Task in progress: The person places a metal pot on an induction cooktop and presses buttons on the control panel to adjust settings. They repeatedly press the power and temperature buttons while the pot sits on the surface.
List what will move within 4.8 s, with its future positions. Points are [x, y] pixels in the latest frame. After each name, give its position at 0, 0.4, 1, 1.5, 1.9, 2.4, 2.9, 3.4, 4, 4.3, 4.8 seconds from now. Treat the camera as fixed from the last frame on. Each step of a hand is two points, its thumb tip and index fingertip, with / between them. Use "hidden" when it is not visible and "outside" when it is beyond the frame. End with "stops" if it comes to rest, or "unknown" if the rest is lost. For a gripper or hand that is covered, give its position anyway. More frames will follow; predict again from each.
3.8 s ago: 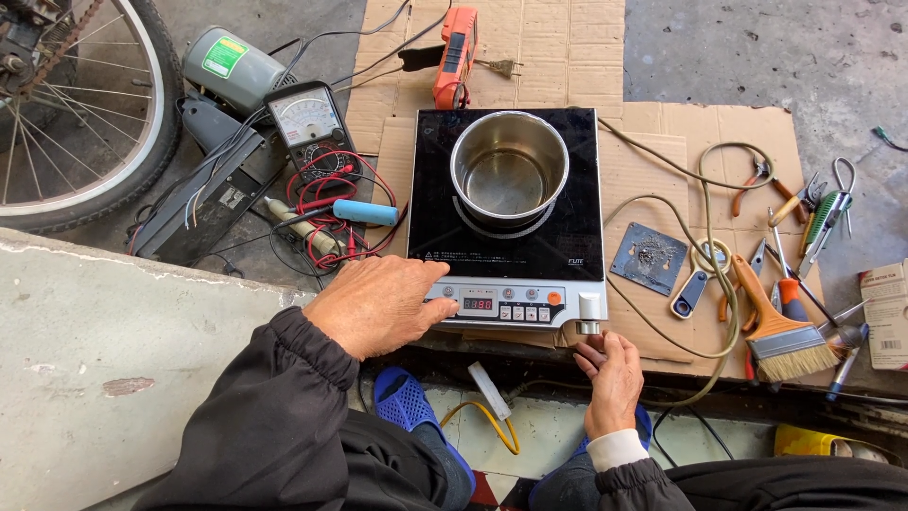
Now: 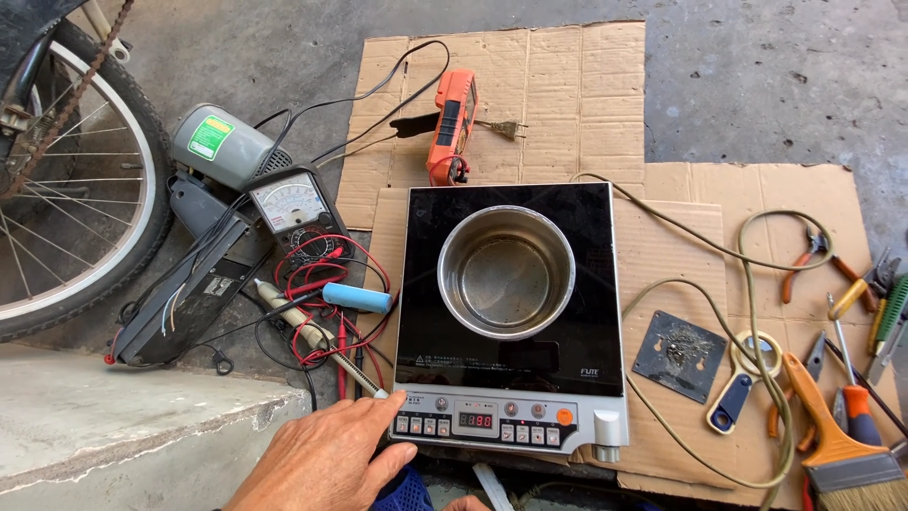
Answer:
left hand: [409, 452]/[398, 395] [402, 448]/[385, 423] [413, 432]/[384, 427] [410, 430]/[379, 432] [410, 431]/[380, 431] [411, 431]/[379, 432] [409, 431]/[380, 429] [407, 430]/[376, 431] [409, 431]/[380, 429] [412, 399]/[403, 372] [435, 289]/[413, 278]

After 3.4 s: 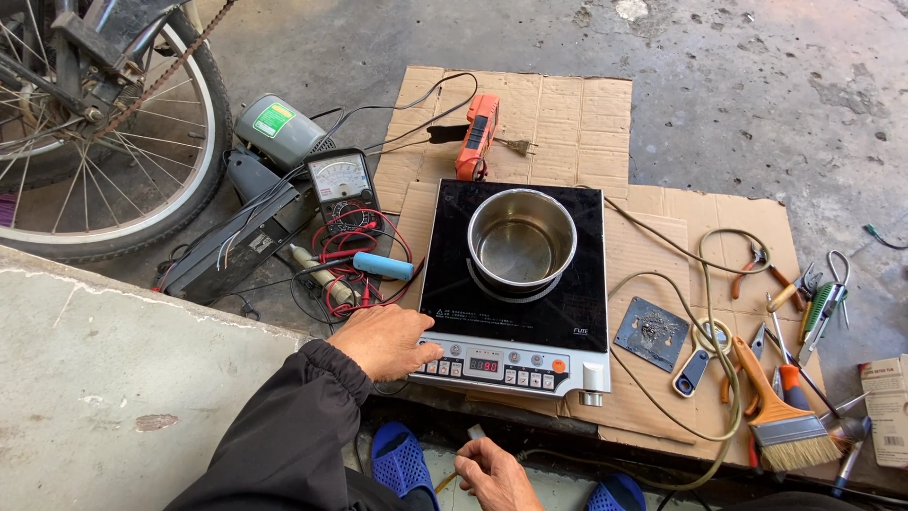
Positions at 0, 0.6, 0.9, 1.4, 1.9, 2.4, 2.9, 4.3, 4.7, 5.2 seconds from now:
left hand: [436, 348]/[408, 351] [438, 349]/[411, 350] [444, 320]/[434, 307] [468, 241]/[442, 243] [475, 238]/[476, 234] [473, 238]/[481, 235] stops
right hand: [461, 458]/[458, 465] [460, 459]/[458, 467] [459, 459]/[457, 467] [467, 448]/[466, 455] [466, 445]/[467, 451] [466, 443]/[467, 449] [468, 442]/[467, 448] [477, 443]/[475, 447] [486, 434]/[483, 445] [494, 426]/[487, 436]

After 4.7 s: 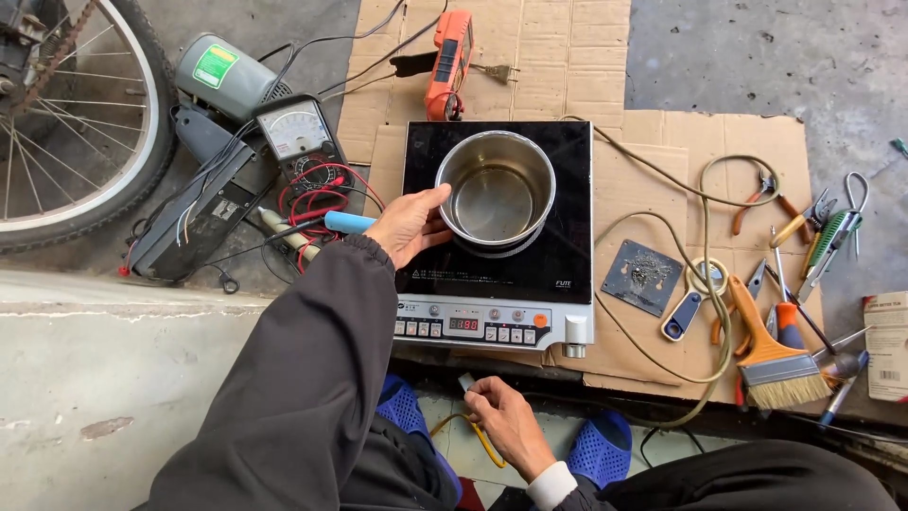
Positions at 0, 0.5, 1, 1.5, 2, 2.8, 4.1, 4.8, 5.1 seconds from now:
right hand: [470, 394]/[468, 403] [476, 388]/[470, 397] [549, 179]/[554, 181] stops

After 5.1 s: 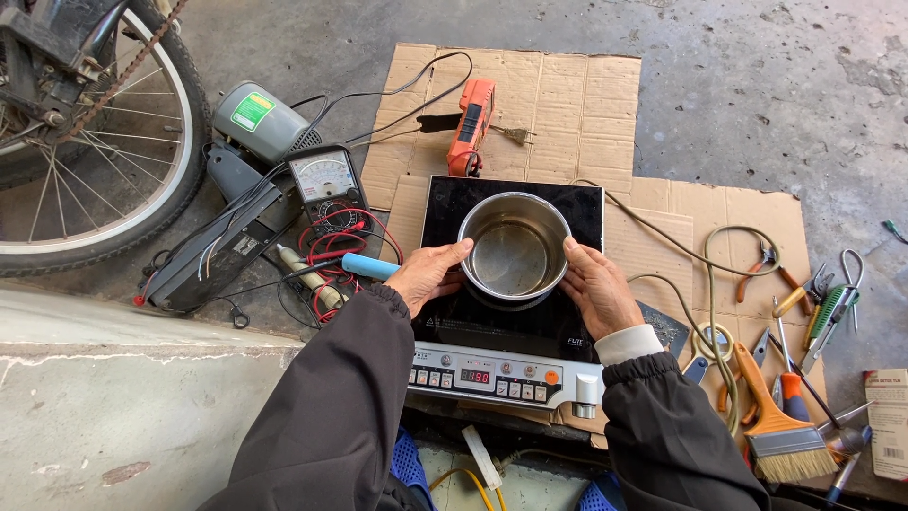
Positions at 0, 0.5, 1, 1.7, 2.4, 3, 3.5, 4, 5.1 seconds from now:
left hand: [474, 241]/[472, 245] [474, 242]/[472, 247] [474, 240]/[471, 246] [474, 239]/[470, 243] [474, 238]/[470, 243] [474, 238]/[469, 242] [470, 236]/[467, 239] [469, 236]/[466, 240] [382, 341]/[398, 308]
right hand: [565, 236]/[562, 242] [565, 235]/[563, 242] [565, 235]/[562, 242] [565, 235]/[562, 243] [565, 237]/[564, 244] [565, 239]/[565, 245] [565, 239]/[565, 246] [565, 239]/[566, 246] [608, 437]/[583, 444]

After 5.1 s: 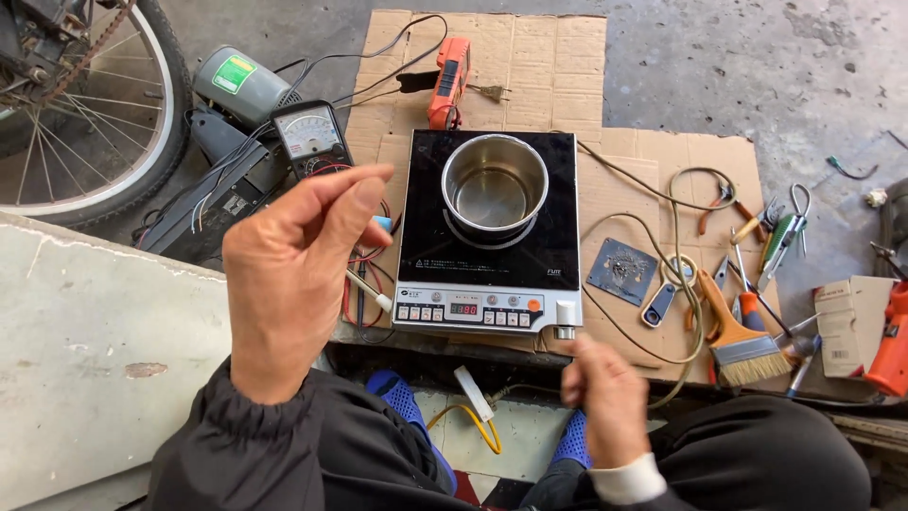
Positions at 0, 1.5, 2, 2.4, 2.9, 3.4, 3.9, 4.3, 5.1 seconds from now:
left hand: [379, 186]/[390, 169] [438, 287]/[434, 254] [439, 285]/[434, 253] [440, 286]/[433, 251] [435, 284]/[429, 251] [436, 284]/[430, 252] [437, 284]/[430, 252] [438, 283]/[431, 250] [431, 287]/[426, 253]
right hand: [584, 338]/[563, 349] [561, 329]/[568, 331] stops

